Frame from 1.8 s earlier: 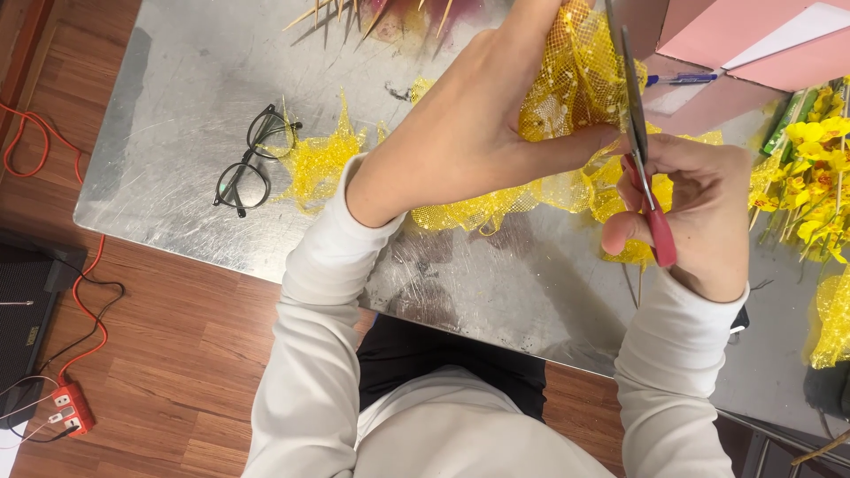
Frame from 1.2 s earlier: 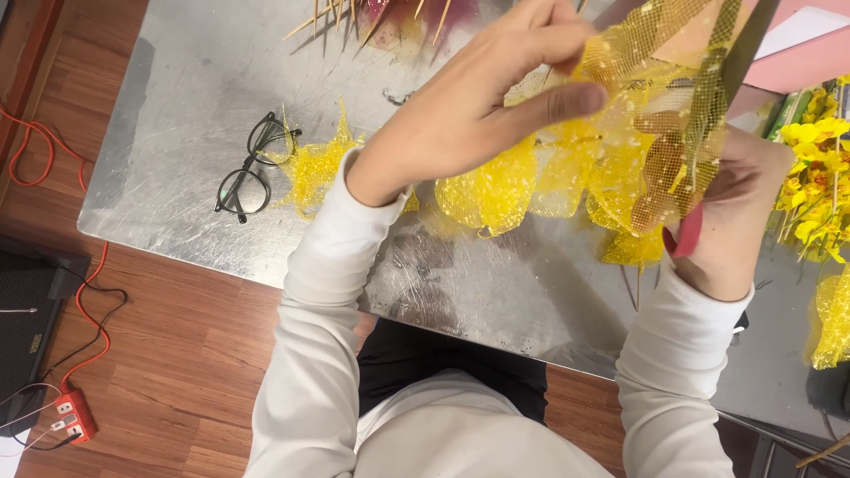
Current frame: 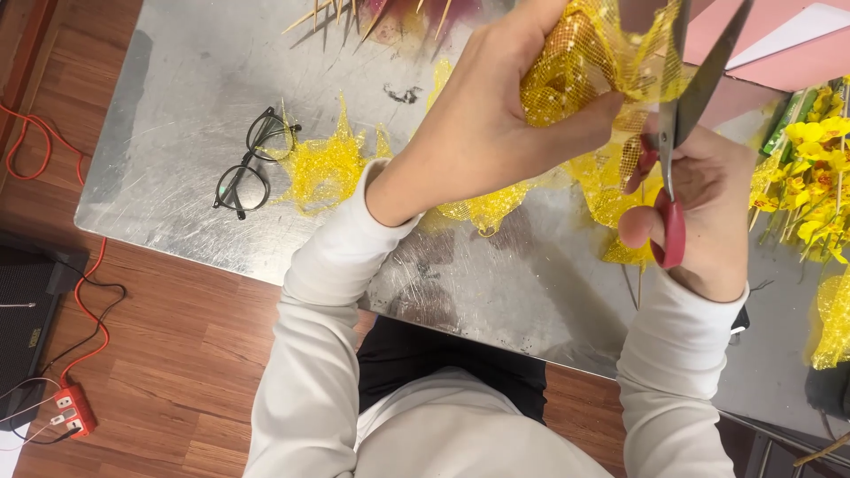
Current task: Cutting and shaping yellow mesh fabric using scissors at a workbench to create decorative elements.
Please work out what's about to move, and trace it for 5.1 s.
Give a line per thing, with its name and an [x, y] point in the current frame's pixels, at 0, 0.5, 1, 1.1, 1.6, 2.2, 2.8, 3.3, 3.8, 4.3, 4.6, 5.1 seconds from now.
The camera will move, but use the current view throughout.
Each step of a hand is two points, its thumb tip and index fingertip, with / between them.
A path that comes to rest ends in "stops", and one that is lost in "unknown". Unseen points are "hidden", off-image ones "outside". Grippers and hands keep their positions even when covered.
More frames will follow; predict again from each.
red-handled scissors: [668, 137] [645, 146] [670, 171] [664, 164] [644, 151] [655, 157] [651, 152] [651, 143] [642, 154] [641, 148] [660, 142] [655, 144]
yellow mesh flower: [584, 86] [573, 73] [580, 68] [586, 68] [582, 70] [589, 82] [585, 83] [573, 84] [582, 91] stops
left hand: [612, 94]/[604, 58] [626, 83]/[589, 60] [607, 74]/[577, 21] [616, 88]/[585, 38] [622, 77]/[600, 32] [627, 102]/[602, 45] [627, 107]/[599, 54] [614, 111]/[591, 63] [609, 126]/[604, 69] [601, 134]/[599, 72] [619, 103]/[626, 44] [613, 102]/[626, 66]
right hand: [643, 233]/[633, 167] [628, 242]/[612, 162] [628, 257]/[627, 159] [638, 248]/[628, 149] [615, 240]/[622, 154] [625, 239]/[644, 192] [631, 245]/[644, 204] [595, 218]/[624, 172] [624, 251]/[634, 195] [590, 228]/[616, 167] [609, 224]/[646, 187] [603, 231]/[627, 156]

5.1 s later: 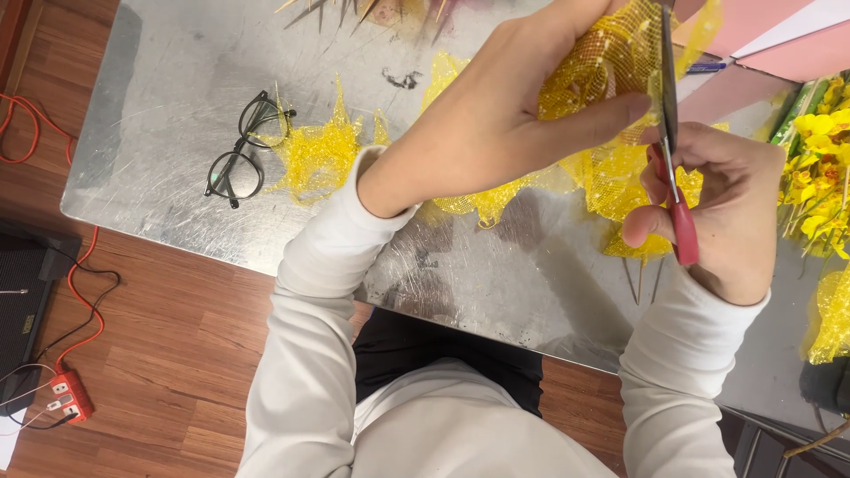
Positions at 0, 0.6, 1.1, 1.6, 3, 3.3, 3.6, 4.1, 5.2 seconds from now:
yellow mesh flower: [595, 82] [592, 89] [587, 95] [587, 95] [595, 63] [586, 53] [591, 67] [583, 58] [606, 79]
left hand: [635, 93]/[652, 54] [630, 107]/[650, 62] [618, 128]/[628, 77] [616, 123]/[650, 62] [657, 38]/[644, 34] [616, 54]/[615, 54] [577, 98]/[632, 61] [650, 26]/[655, 8] [654, 118]/[656, 61]
right hand: [612, 228]/[640, 149] [602, 219]/[634, 143] [614, 234]/[634, 139] [592, 206]/[637, 140] [625, 187]/[626, 144] [612, 198]/[617, 151] [616, 221]/[616, 149] [624, 215]/[616, 144] [647, 244]/[627, 188]

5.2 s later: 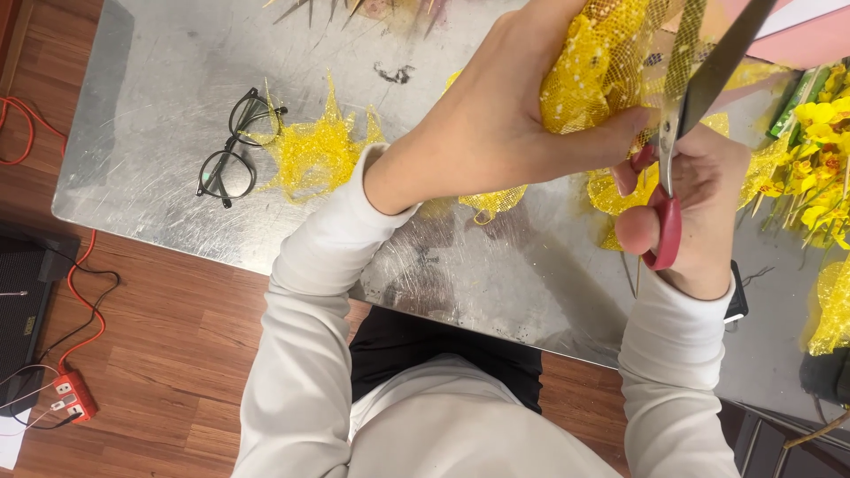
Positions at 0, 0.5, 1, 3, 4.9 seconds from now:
red-handled scissors: [671, 131] [659, 134] [655, 137] [655, 123] [655, 121]
left hand: [645, 109]/[646, 49] [637, 108]/[623, 34] [627, 110]/[605, 53] [639, 63]/[629, 16] [635, 41]/[613, 47]
right hand: [641, 238]/[622, 181] [633, 242]/[626, 190] [622, 233]/[648, 203] [578, 195]/[639, 177] [572, 192]/[637, 165]

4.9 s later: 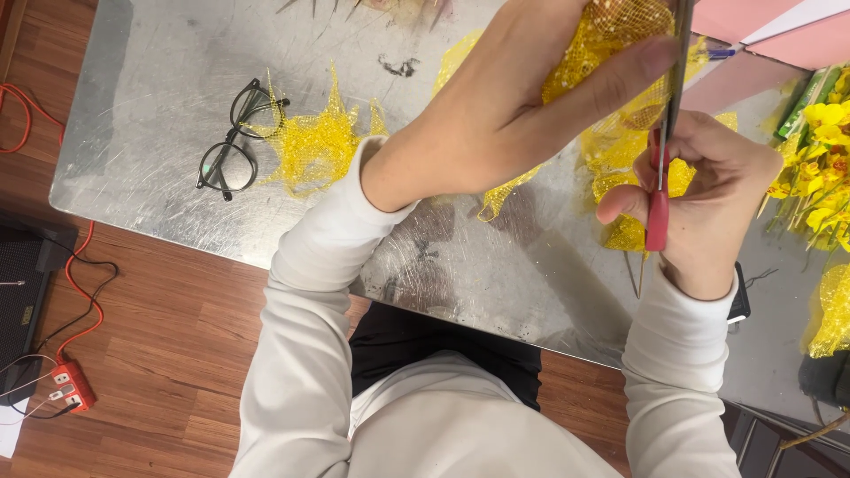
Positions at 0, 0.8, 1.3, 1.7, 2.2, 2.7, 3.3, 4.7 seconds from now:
red-handled scissors: [667, 119] [670, 120] [666, 123] [661, 125] [664, 118] [678, 133] [669, 125] [658, 130]
yellow mesh flower: [604, 64] [603, 72] [599, 71] [590, 75] [593, 75] [601, 65] [600, 70] [600, 89]
left hand: [662, 36]/[635, 43] [654, 67]/[660, 58] [655, 86]/[652, 59] [659, 95]/[646, 56] [659, 94]/[647, 55] [661, 36]/[656, 47] [650, 44]/[660, 53] [617, 99]/[632, 74]
right hand: [580, 191]/[646, 165] [586, 197]/[667, 109] [581, 199]/[667, 110] [574, 200]/[660, 134] [578, 184]/[659, 116] [624, 229]/[656, 172] [591, 207]/[663, 100] [582, 209]/[653, 105]

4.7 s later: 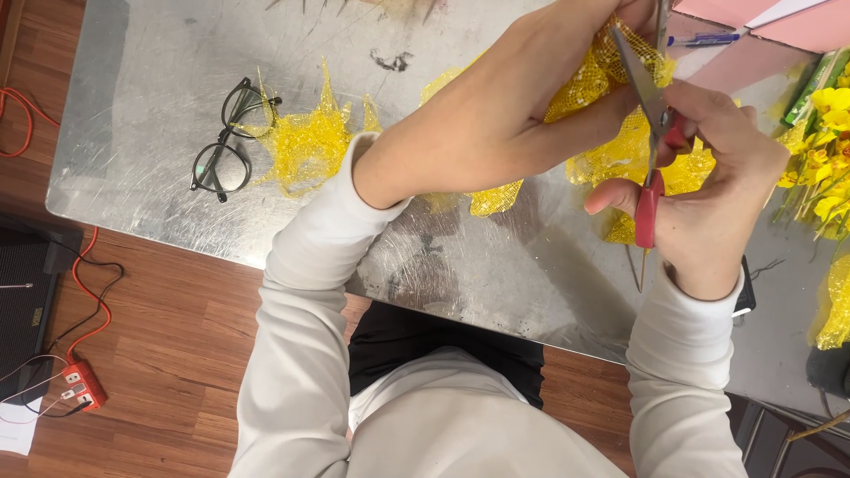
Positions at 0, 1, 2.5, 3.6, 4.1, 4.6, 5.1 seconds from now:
red-handled scissors: [657, 122] [658, 122] [663, 111] [587, 132] [533, 218] [524, 250] [533, 262]
yellow mesh flower: [591, 82] [581, 90] [566, 95] hidden hidden hidden [470, 236]
left hand: [609, 92]/[623, 67] [617, 93]/[619, 87] [593, 110]/[603, 77] unknown
right hand: [580, 205]/[652, 96] [581, 160]/[656, 122] [604, 140]/[666, 100] [557, 199]/[578, 156] [530, 245]/[499, 196] [499, 256]/[554, 225] [539, 279]/[538, 254]

